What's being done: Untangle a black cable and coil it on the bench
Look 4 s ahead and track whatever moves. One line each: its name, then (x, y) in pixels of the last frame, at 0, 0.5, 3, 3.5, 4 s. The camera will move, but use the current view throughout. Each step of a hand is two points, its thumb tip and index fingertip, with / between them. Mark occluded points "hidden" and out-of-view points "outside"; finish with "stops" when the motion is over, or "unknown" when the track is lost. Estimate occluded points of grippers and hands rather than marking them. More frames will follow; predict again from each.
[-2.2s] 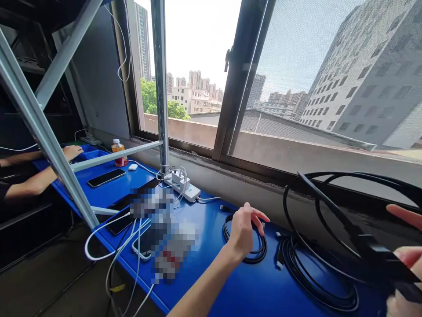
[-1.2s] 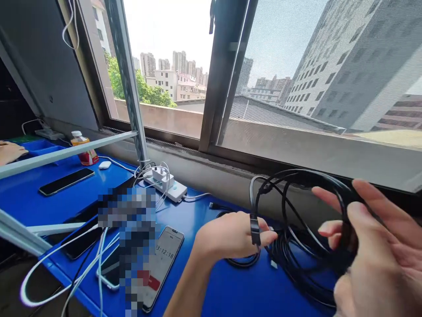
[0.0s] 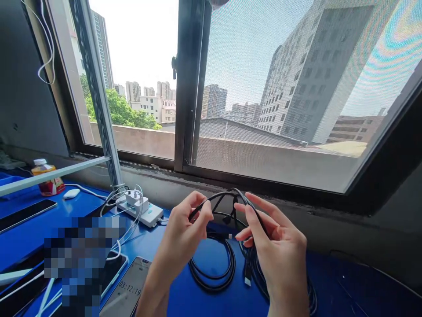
black HDMI cable: (231, 210) (252, 214) (214, 211) (229, 213) (255, 217)
left hand: (211, 202)/(208, 220) (219, 209)/(218, 228) (200, 190)/(215, 207) (179, 193)/(186, 196) (220, 208)/(225, 229)
right hand: (244, 203)/(241, 195) (278, 206)/(276, 197) unknown

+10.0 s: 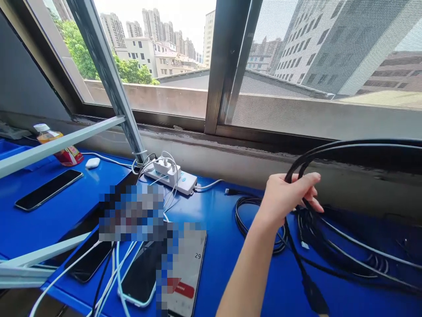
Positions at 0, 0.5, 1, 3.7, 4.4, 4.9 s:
black HDMI cable: (349, 203) (376, 200) outside (339, 183) (291, 187) (264, 178)
left hand: (332, 169)/(313, 198) (353, 204)/(336, 254) (375, 179)/(373, 187) (295, 172)/(284, 191) (260, 168)/(248, 190) (248, 158)/(235, 185)

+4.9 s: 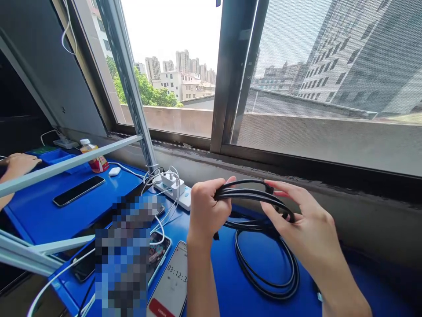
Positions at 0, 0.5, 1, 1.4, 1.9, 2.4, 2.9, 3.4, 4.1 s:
black HDMI cable: (254, 201) (255, 198) (255, 197) (246, 195) (286, 226) (248, 224) (262, 248) (267, 252) (264, 250)
left hand: (236, 179)/(220, 205) (236, 169)/(219, 201) (236, 164)/(217, 201) (220, 167)/(206, 200) (262, 181)/(241, 201) (229, 191)/(221, 204) (248, 226)/(248, 229) (251, 226)/(251, 220) (250, 223)/(253, 219)
right hand: (264, 199)/(262, 182) (273, 191)/(279, 183) (278, 190)/(292, 177) (281, 190)/(266, 181) (324, 222)/(282, 178) (279, 224)/(266, 185) (270, 229)/(260, 227) (275, 233)/(270, 231) (284, 239)/(277, 229)

